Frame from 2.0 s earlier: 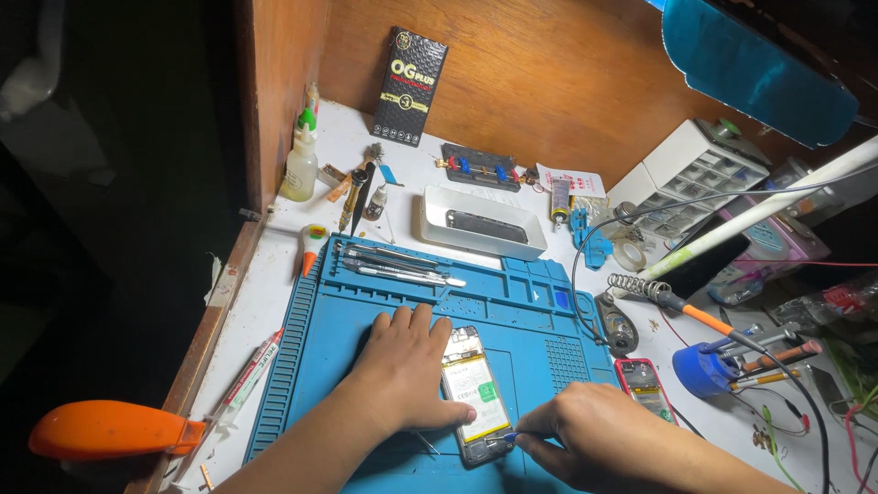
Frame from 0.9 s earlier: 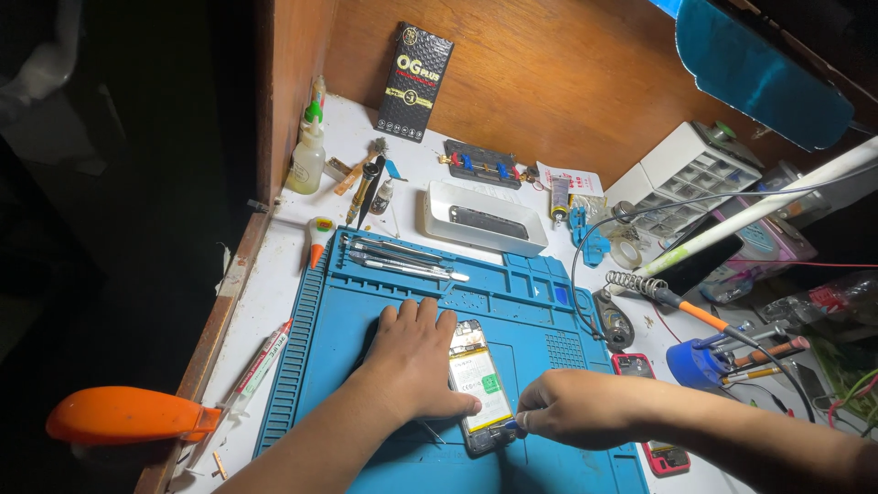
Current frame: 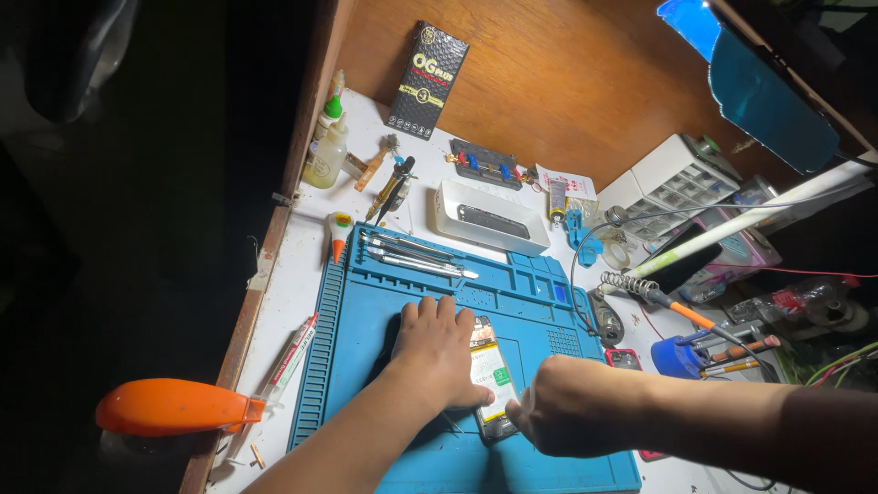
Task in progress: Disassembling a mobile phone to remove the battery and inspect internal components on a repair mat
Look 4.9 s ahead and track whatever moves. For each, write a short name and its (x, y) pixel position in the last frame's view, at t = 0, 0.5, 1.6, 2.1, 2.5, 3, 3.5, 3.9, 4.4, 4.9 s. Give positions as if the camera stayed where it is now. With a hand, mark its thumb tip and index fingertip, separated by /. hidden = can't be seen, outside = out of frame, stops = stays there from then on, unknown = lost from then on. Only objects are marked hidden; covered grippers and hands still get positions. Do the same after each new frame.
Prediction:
blue precision screwdriver: hidden hidden (553, 385) (548, 366) (552, 373) stops
yellow-green precision screwdriver: (446, 409) (446, 409) (446, 409) (446, 409) (446, 409) (526, 385) (595, 363) (609, 375) stops
flat metal pry tool: (428, 265) (428, 265) (428, 265) (428, 265) (428, 265) (428, 265) (428, 265) (428, 265) (486, 254) (674, 337)
left hand: (496, 398)/(463, 326) (498, 396)/(464, 324) (494, 397)/(464, 325) (455, 331)/(452, 327) (477, 344)/(455, 322) (476, 339)/(477, 315) (374, 340)/(349, 303) (396, 271)/(413, 279) (467, 266)/(469, 268) (679, 323)/(688, 323)
right hand: (524, 417)/(520, 402) (526, 407)/(538, 434) (552, 388)/(571, 393) (555, 382)/(556, 349) (533, 389)/(522, 364) (443, 417)/(446, 388) (586, 387)/(582, 361) (598, 387)/(590, 370) (614, 390)/(610, 376) (605, 389)/(594, 332)

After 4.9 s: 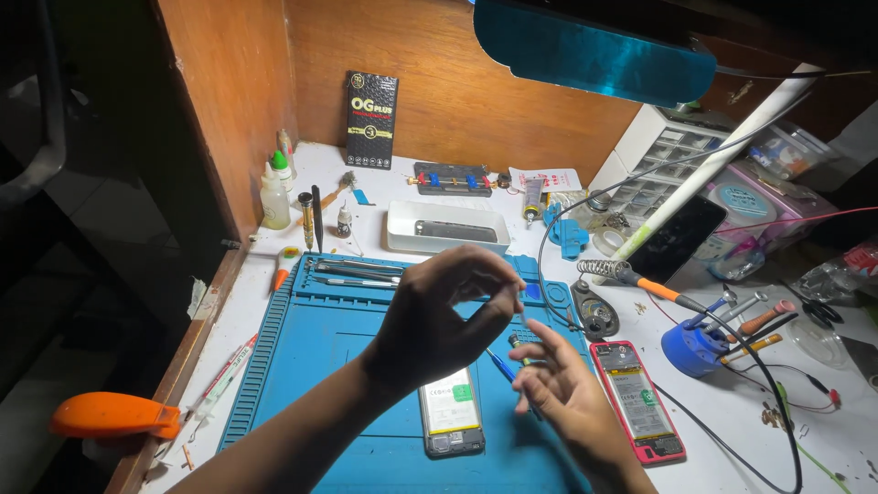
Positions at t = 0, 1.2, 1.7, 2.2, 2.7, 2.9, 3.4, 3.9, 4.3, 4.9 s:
flat metal pry tool: (520, 307) (521, 336) (516, 337) (492, 340) (496, 324) (486, 338) (521, 324) (507, 351) (514, 348) (514, 360)
left hand: (513, 291)/(516, 289) (426, 409)/(424, 344) (427, 409)/(429, 333) (427, 411)/(428, 331) (429, 412)/(429, 333) (429, 413)/(429, 333) (428, 413)/(428, 332) (425, 416)/(427, 340) (426, 442)/(424, 336) (429, 441)/(425, 333)
right hand: (527, 380)/(529, 323) (513, 336)/(504, 339) (505, 336)/(498, 340) (478, 344)/(477, 345) (489, 316)/(486, 337) (472, 345)/(474, 347) (517, 315)/(512, 328) (489, 357)/(484, 355) (488, 358)/(481, 361) (485, 364)/(483, 364)

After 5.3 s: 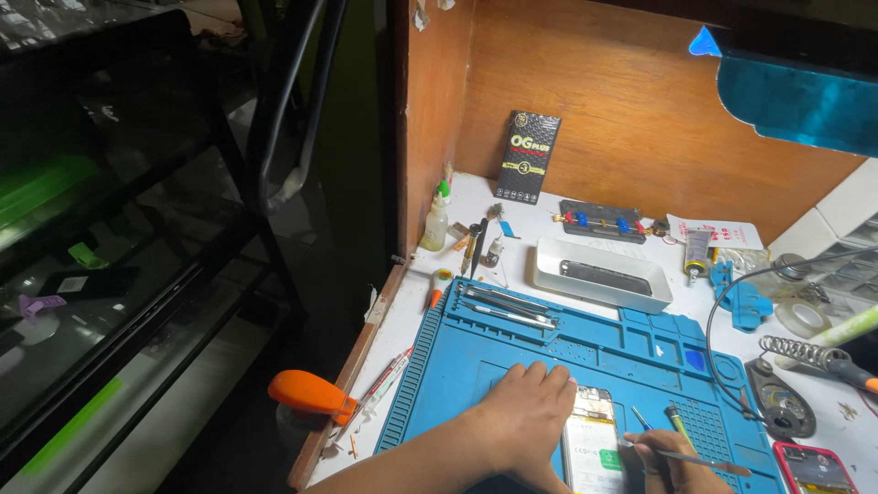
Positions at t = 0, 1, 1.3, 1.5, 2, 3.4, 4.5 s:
flat metal pry tool: (685, 458) (677, 480) outside outside (686, 436) outside (691, 439)
right hand: (638, 436)/(635, 441) (638, 466)/(630, 455) (644, 472)/(632, 462) (644, 482)/(632, 473) (647, 447)/(644, 446) (650, 485)/(643, 469) (658, 439)/(650, 445)

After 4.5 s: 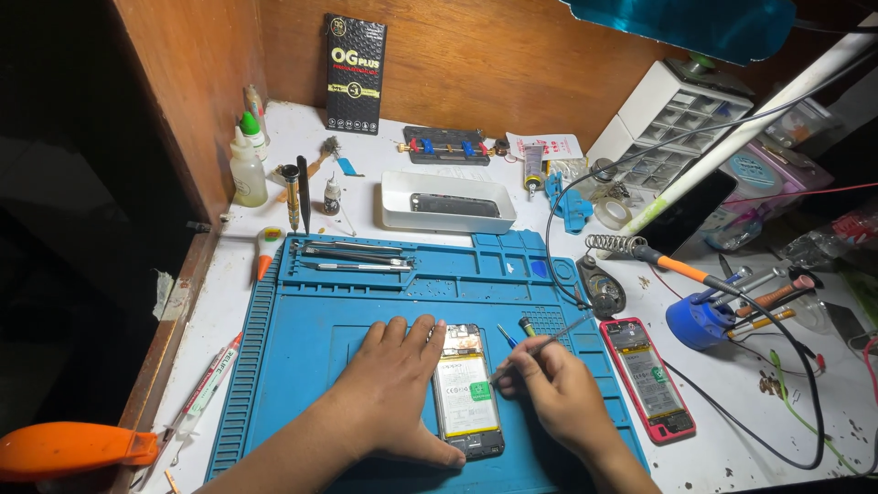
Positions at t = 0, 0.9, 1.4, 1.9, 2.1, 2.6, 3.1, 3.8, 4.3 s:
flat metal pry tool: (542, 346) (562, 366) (554, 346) (557, 354) (561, 368) (547, 359) (549, 379) (542, 365) (548, 374)
right hand: (517, 354)/(510, 361) (549, 370)/(544, 364) (548, 341)/(549, 342) (584, 344)/(580, 333) (582, 374)/(573, 368) (576, 359)/(541, 359) (580, 396)/(540, 373) (567, 366)/(547, 379) (580, 376)/(539, 372)

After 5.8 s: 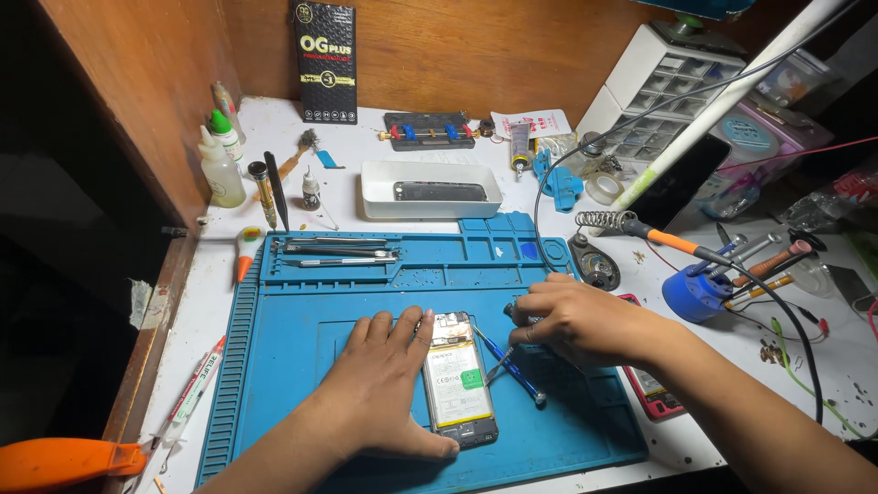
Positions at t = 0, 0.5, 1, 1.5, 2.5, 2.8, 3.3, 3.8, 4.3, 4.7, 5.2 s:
flat metal pry tool: (517, 346) (516, 344) (525, 362) (526, 364) (540, 399) (547, 408) (559, 406) (554, 419) (534, 434) (537, 413) (534, 431)
right hand: (540, 330)/(512, 345) (526, 333)/(502, 346) (527, 373)/(513, 360) (518, 375)/(511, 365) (526, 405)/(527, 398) (526, 417)/(514, 395) (547, 424)/(518, 405) (540, 440)/(516, 413) (535, 451)/(514, 422) (541, 426)/(514, 410) (537, 440)/(511, 423)

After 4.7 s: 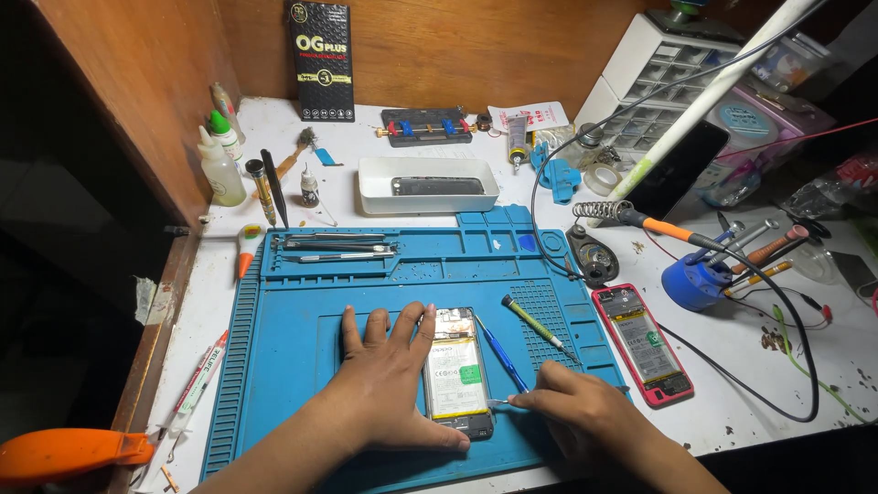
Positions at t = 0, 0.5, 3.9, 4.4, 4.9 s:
opened black phone with exposed battery: (457, 375) (457, 374) (461, 392) stops
flat metal pry tool: (538, 401) (535, 419) hidden hidden (519, 461)
left hand: (469, 449)/(430, 306) (470, 450)/(431, 306) (462, 477)/(450, 321) (463, 474)/(451, 320) (457, 480)/(451, 321)

